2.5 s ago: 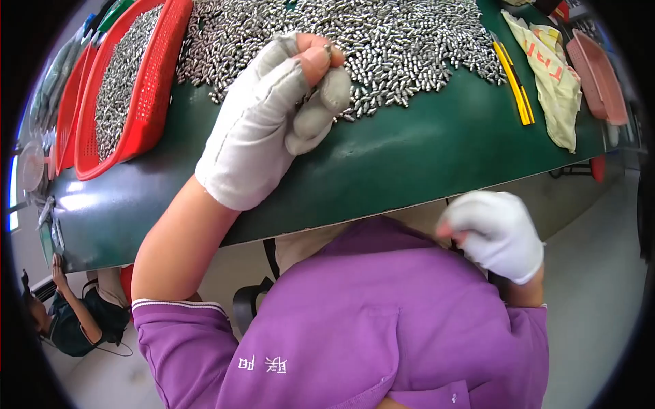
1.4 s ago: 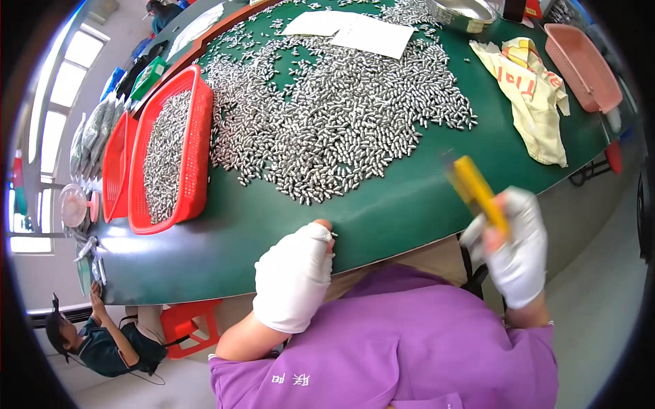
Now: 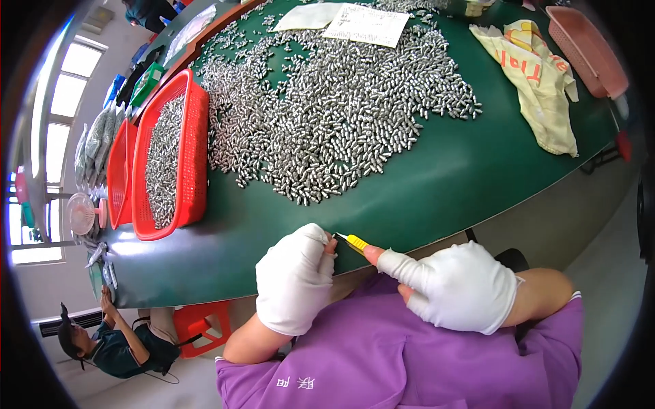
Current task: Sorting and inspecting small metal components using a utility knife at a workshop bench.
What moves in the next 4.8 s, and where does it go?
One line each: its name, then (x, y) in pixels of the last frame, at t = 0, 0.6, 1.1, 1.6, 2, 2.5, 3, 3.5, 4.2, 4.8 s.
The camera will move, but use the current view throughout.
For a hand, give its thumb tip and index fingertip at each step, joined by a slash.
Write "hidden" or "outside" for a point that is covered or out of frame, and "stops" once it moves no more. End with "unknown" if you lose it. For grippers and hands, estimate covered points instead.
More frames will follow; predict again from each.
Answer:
yellow utility knife: (360, 245) (458, 41) (475, 58) stops
handful of small silver metal components: (333, 236) (294, 152) (312, 158) (309, 132) (240, 132) (252, 131) (268, 139) (305, 148) (296, 160) (296, 157)
left hand: (329, 245)/(323, 244) (314, 144)/(315, 156) (302, 152)/(314, 158) (311, 141)/(319, 145) (223, 127)/(251, 138) (236, 129)/(260, 131) (251, 134)/(275, 135) (290, 164)/(307, 162) (282, 160)/(292, 164) (286, 154)/(302, 157)
right hand: (416, 287)/(373, 249) (463, 76)/(453, 46) (321, 161)/(318, 144) (327, 129)/(312, 117) (346, 92)/(333, 81) (344, 127)/(333, 113) (335, 132)/(334, 125) (321, 146)/(321, 133) (300, 165)/(304, 149) (309, 161)/(297, 143)

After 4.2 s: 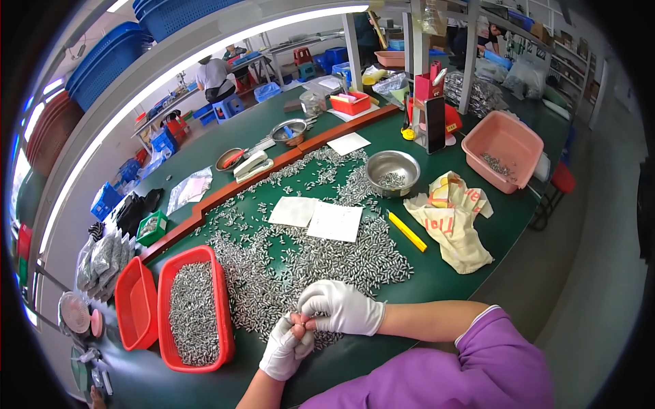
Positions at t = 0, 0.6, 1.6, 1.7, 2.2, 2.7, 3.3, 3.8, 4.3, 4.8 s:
handful of small silver metal components: (304, 324) (305, 323) (306, 322) (308, 319) (310, 318) (308, 316) (289, 316) (294, 317) (308, 320) (310, 322)
left hand: (297, 326)/(300, 326) (300, 323)/(307, 322) (296, 323)/(306, 324) (295, 321)/(306, 323) (305, 321)/(309, 322) (298, 318)/(309, 321) (282, 314)/(292, 313) (286, 317)/(297, 316) (304, 320)/(309, 315) (308, 323)/(305, 322)
right hand: (307, 327)/(308, 317) (313, 325)/(306, 316) (313, 327)/(312, 314) (314, 325)/(312, 311) (313, 323)/(309, 313) (314, 316)/(309, 307) (323, 304)/(318, 296) (318, 302)/(317, 296) (312, 322)/(307, 312) (313, 323)/(313, 313)

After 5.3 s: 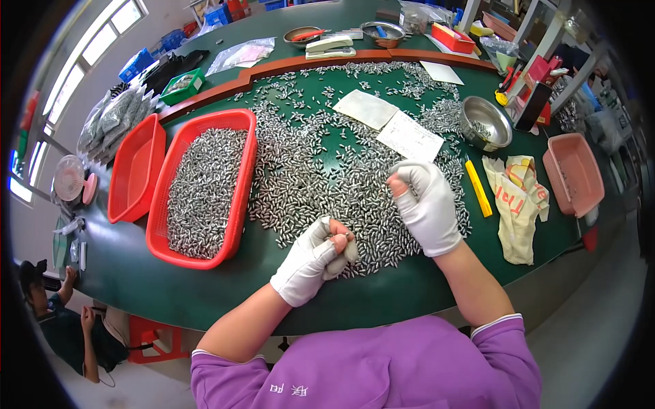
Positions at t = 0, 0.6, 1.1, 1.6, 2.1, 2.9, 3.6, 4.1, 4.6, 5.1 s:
left hand: (345, 234)/(346, 236) (339, 237)/(340, 238) (346, 224)/(354, 228) (349, 238)/(352, 236) (346, 237)/(349, 233) (344, 226)/(356, 233) (340, 222)/(349, 230) (339, 218)/(346, 225) (345, 231)/(350, 233) (349, 230)/(353, 234)
right hand: (390, 181)/(396, 178) (348, 249)/(353, 234) (354, 232)/(353, 218) (355, 241)/(355, 230) (357, 242)/(358, 233) (358, 239)/(354, 227) (359, 233)/(356, 222) (364, 220)/(361, 205) (358, 239)/(359, 224) (359, 233)/(359, 223)

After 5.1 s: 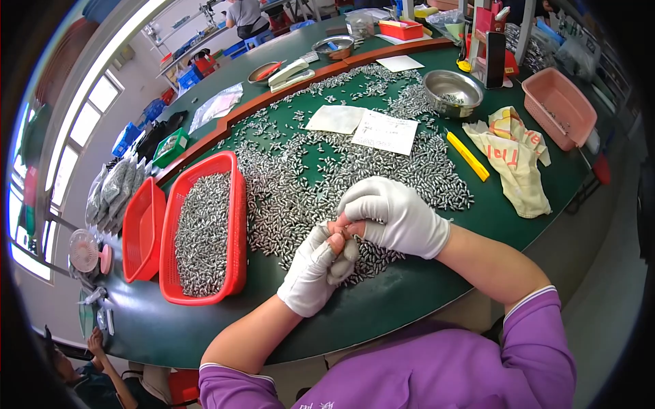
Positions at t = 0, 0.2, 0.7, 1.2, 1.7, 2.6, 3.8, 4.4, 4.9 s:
handful of small silver metal components: (343, 232) (340, 233) (332, 228) (325, 232) (343, 236) (344, 230) (326, 231) (340, 233) (348, 238)
left hand: (336, 232)/(345, 237) (335, 230)/(344, 234) (328, 228)/(330, 227) (319, 225)/(325, 227) (336, 237)/(344, 234) (332, 231)/(342, 233) (318, 223)/(326, 225) (334, 230)/(340, 231) (344, 238)/(343, 236)
right hand: (349, 233)/(345, 223) (350, 234)/(346, 223) (361, 198)/(357, 190) (367, 224)/(366, 217) (352, 231)/(348, 221) (354, 228)/(350, 219) (367, 229)/(369, 221) (357, 225)/(357, 213) (354, 241)/(352, 228)

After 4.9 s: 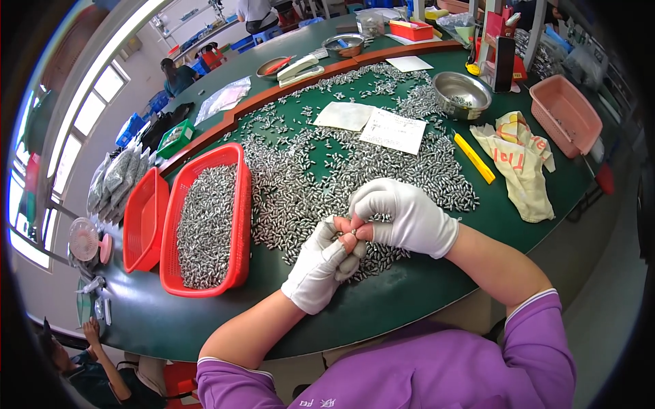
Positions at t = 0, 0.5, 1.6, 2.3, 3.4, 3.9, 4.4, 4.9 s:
handful of small silver metal components: (354, 233) (355, 235) (339, 226) (349, 231) (348, 228) (343, 230) (342, 229) (352, 234)
left hand: (350, 233)/(349, 232) (351, 235)/(353, 232) (334, 225)/(341, 225) (344, 229)/(352, 231) (338, 225)/(352, 231) (334, 225)/(348, 231) (336, 223)/(345, 227) (346, 229)/(361, 233)
right hand: (360, 237)/(359, 223) (360, 236)/(358, 226) (373, 199)/(370, 193) (359, 218)/(360, 208) (358, 230)/(354, 218) (371, 196)/(366, 186) (374, 212)/(370, 202) (360, 234)/(356, 222)

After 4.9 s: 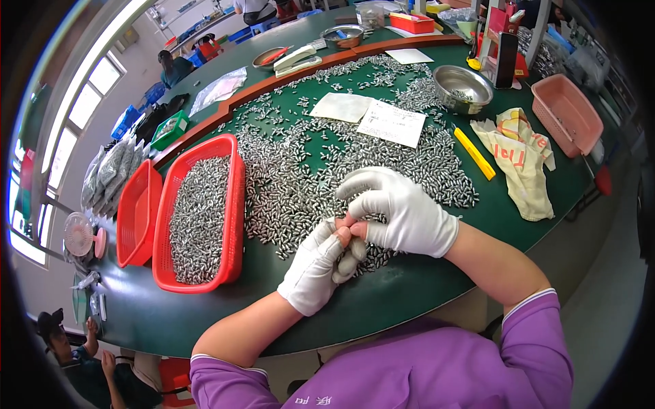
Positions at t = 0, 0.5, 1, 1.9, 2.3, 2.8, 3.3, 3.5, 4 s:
handful of small silver metal components: (348, 229) (347, 238) (351, 251) (340, 236) (351, 248) (363, 253) (364, 232) (362, 231) (338, 233)
left hand: (342, 224)/(357, 228) (318, 209)/(367, 229) (320, 216)/(374, 244) (319, 214)/(361, 230) (327, 218)/(369, 240) (360, 226)/(374, 244) (360, 223)/(368, 230) (351, 217)/(365, 225) (330, 217)/(342, 213)
right hand: (356, 229)/(352, 217) (358, 226)/(358, 218) (359, 250)/(355, 239) (356, 228)/(348, 214) (367, 239)/(360, 230) (374, 244)/(369, 232) (365, 231)/(362, 217) (364, 230)/(360, 216) (362, 224)/(358, 205)

